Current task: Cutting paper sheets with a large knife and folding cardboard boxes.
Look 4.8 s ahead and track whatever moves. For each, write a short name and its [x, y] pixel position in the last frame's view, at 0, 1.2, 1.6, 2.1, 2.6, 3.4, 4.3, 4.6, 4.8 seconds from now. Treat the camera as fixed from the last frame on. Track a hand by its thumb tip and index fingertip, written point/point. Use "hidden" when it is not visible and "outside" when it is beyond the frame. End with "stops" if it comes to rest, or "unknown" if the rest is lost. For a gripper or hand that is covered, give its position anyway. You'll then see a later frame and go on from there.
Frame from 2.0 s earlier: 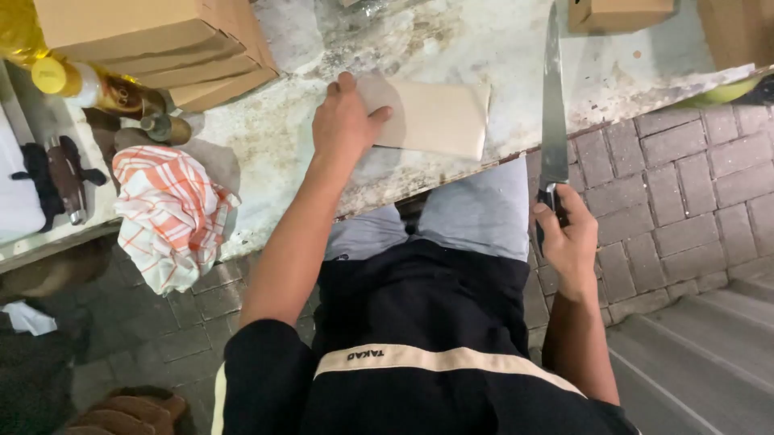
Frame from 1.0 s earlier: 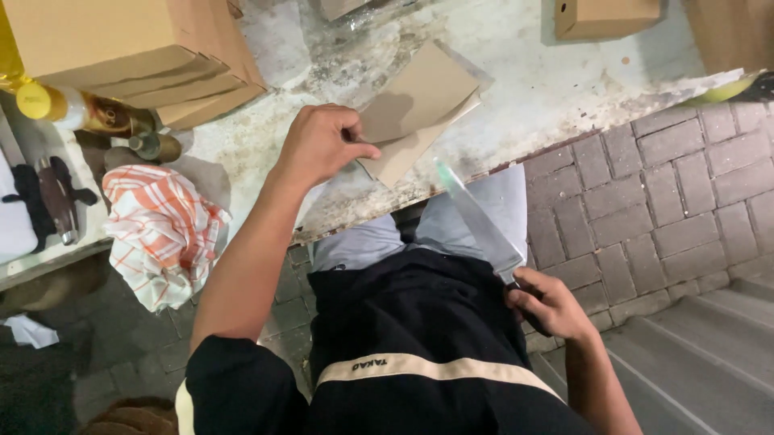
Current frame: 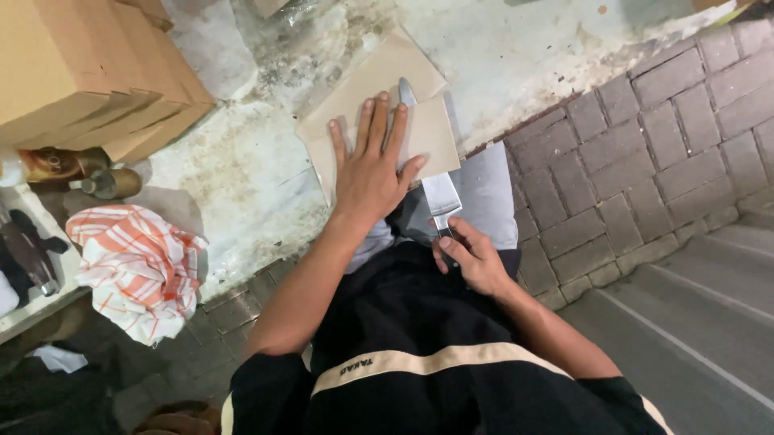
large black-handled knife: [440, 193] [468, 183] [466, 170] [541, 153] [432, 182] [394, 194] stops
brown cardboard food box: outside outside outside outside outside outside [346, 127] [341, 106] [376, 98]
brown paper liner sheet: [405, 147] [419, 110] [417, 112] [415, 122] [366, 195] [274, 290] stops
left hand: [425, 159]/[403, 107] [443, 156]/[420, 100] [445, 158]/[422, 102] [442, 158]/[420, 101] [411, 160]/[405, 95] [367, 124]/[340, 66] [303, 149]/[312, 103] [212, 60]/[272, 75] [265, 18]/[298, 72]
right hand: [439, 239]/[432, 233] [465, 251]/[459, 246] [461, 238]/[458, 235] [509, 233]/[499, 217] [533, 145]/[538, 108] outside [401, 169]/[412, 129] [397, 185]/[423, 151] [396, 179]/[429, 163]

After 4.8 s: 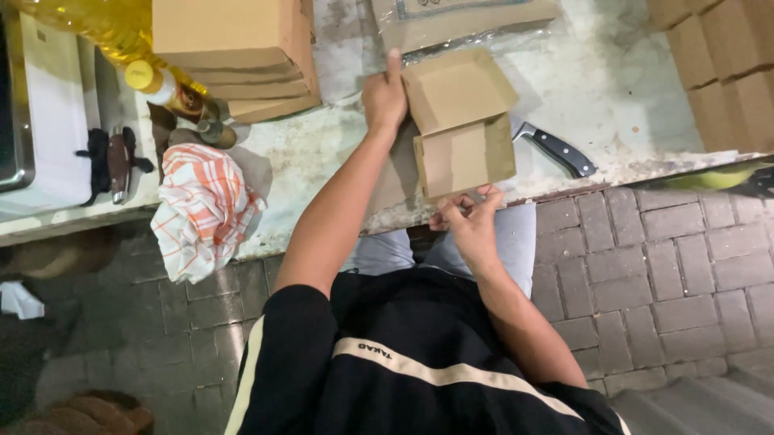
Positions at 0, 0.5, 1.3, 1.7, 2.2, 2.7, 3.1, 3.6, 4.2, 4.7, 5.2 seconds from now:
brown cardboard food box: [460, 123] [459, 102] [456, 93] [459, 90] [415, 81] [405, 108] [405, 108] [405, 108] [405, 108] [411, 135] [433, 167]
brown paper liner sheet: [397, 175] [383, 163] [390, 161] [386, 146] [426, 122] [433, 151] [420, 159] [427, 154] [417, 168] [421, 170] hidden
left hand: [393, 50]/[396, 96] [379, 190]/[367, 137] [366, 182]/[354, 150] [338, 173]/[333, 165] [337, 153]/[324, 132] [381, 185]/[376, 155] [381, 192]/[376, 183] [406, 207]/[392, 185] [410, 226]/[400, 203] [354, 106]/[340, 98] [391, 208]/[413, 197]
right hand: [444, 201]/[475, 196] [465, 186]/[489, 188] [469, 182]/[477, 155] [484, 154]/[486, 147] [470, 201]/[476, 182] [490, 161]/[512, 128] [477, 155]/[500, 134] [469, 155]/[474, 152] [453, 171]/[461, 168] [448, 204]/[472, 149] [456, 195]/[504, 155]

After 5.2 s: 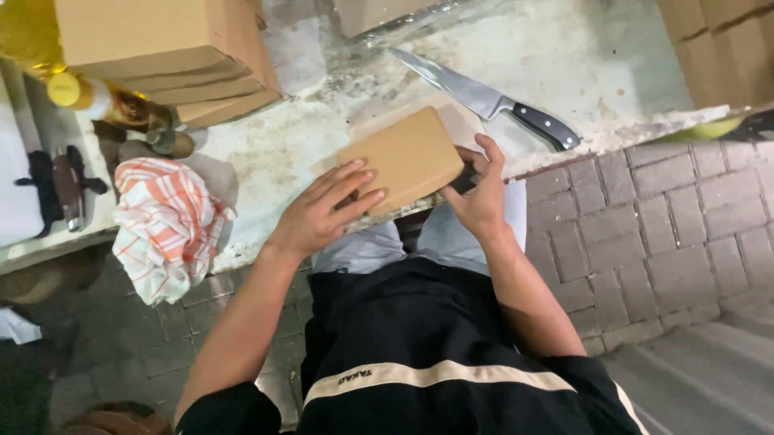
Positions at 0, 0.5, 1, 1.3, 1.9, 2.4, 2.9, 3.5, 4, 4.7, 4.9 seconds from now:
brown cardboard food box: [402, 161] [386, 161] [325, 136] outside [99, 7] stops
brown cardboard food box: hidden hidden hidden hidden outside outside [410, 146] [397, 153] [384, 127] [348, 95] [355, 83]
brown paper liner sheet: [384, 170] [384, 170] [384, 170] [384, 170] [384, 170] [384, 170] hidden hidden hidden [380, 195] [390, 193]
left hand: [362, 208]/[384, 194] [388, 224]/[371, 185] [329, 218]/[280, 178] [97, 91]/outside [356, 219]/[344, 188] [444, 222]/[441, 188] [402, 203]/[361, 156] [386, 200]/[370, 149] [325, 55]/[328, 72] [290, 13]/[288, 8] outside
right hand: [433, 182]/[479, 136] [433, 201]/[442, 164] [422, 144]/[425, 115] [236, 46]/outside outside outside [415, 214]/[413, 175] [443, 185]/[457, 150] [433, 186]/[439, 156] [402, 206]/[410, 158] [398, 213]/[406, 175]

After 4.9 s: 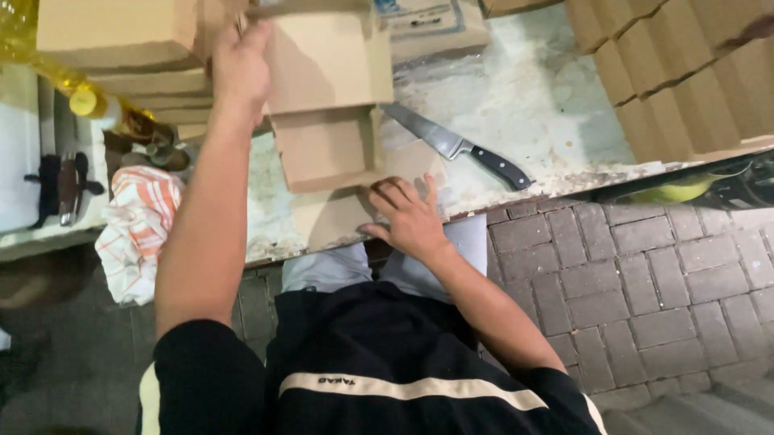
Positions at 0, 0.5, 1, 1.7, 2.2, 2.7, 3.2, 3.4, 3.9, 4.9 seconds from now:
brown cardboard food box: [327, 106] [360, 103] [351, 107] [351, 107] [351, 107] [351, 107] [351, 107] [351, 107] [351, 107] [362, 147]
brown paper liner sheet: [357, 208] [354, 227] [395, 108] [357, 142] [378, 145] [362, 147] [362, 149] [366, 154] [358, 146] hidden
left hand: [264, 21]/[267, 18] [308, 45]/[304, 46] [303, 113]/[312, 110] [322, 155]/[305, 134] [306, 144]/[308, 150] [308, 156]/[314, 161] [316, 181]/[329, 179] [327, 188]/[334, 185] [307, 120]/[298, 105] [338, 207]/[339, 172]
right hand: [361, 226]/[371, 192] [377, 234]/[374, 232] [429, 129]/[420, 141] [379, 172]/[379, 145] [430, 121]/[428, 114] [423, 128]/[406, 137] [414, 134]/[402, 145] [418, 139]/[414, 149] [425, 170]/[413, 118] [416, 180]/[432, 132]

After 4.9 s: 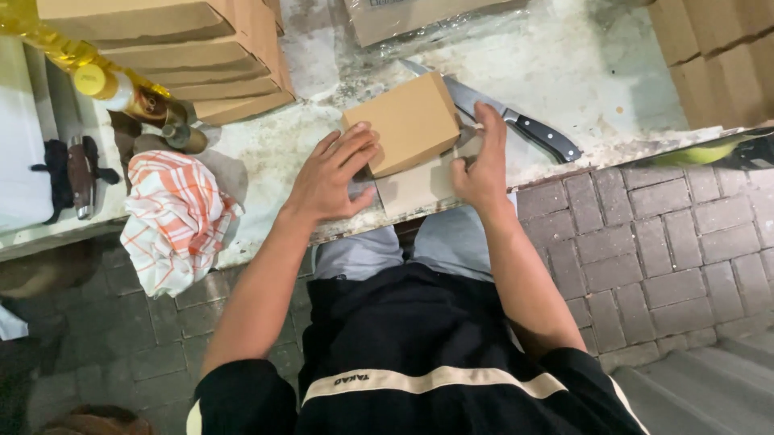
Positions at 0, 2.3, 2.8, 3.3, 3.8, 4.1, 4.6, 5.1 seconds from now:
large black-handled knife: [496, 111] [496, 111] [496, 111] [496, 111] [496, 111] [496, 111] [481, 117] [555, 137]
brown cardboard food box: [403, 123] outside hidden hidden hidden hidden hidden hidden
brown cardboard food box: hidden hidden outside outside [678, 14] [401, 117] [355, 105] [355, 105]
folded brown paper: [421, 185] [421, 185] [421, 185] [421, 185] [421, 185] [421, 185] [421, 185] [445, 187]
right hand: [458, 157]/[479, 105] outside outside outside [609, 121]/outside [382, 184]/[418, 105] [490, 149]/[503, 117] [575, 190]/[581, 177]

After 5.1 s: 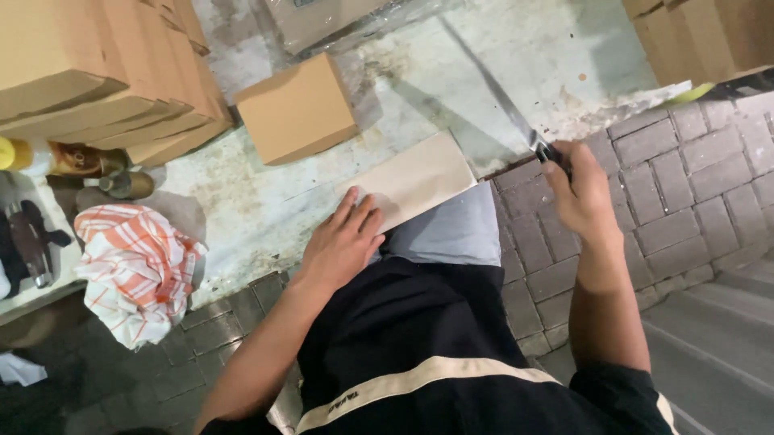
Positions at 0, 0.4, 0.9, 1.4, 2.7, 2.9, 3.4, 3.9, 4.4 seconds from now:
large black-handled knife: [514, 115] [557, 166] [589, 204] [562, 217] [530, 223] [531, 228] [517, 241] [499, 212] [494, 190]
folded brown paper: [409, 181] [462, 132] [480, 118] [491, 122] [462, 94] [486, 102] [478, 110] [484, 117] [498, 80]
left hand: [387, 234]/[379, 211] [477, 217]/[461, 176] [466, 198]/[471, 167] [472, 181]/[489, 158] [482, 171]/[464, 147] [485, 165]/[459, 126] [495, 147]/[473, 129] [493, 166]/[457, 102] [518, 135]/[491, 70]
right hand: [545, 165]/[550, 149] [519, 229]/[515, 215] [533, 251]/[546, 244] [527, 265]/[539, 257] [515, 269]/[525, 256] [531, 277]/[534, 261] [536, 290]/[539, 267] [507, 261]/[521, 235] [483, 250]/[497, 221]

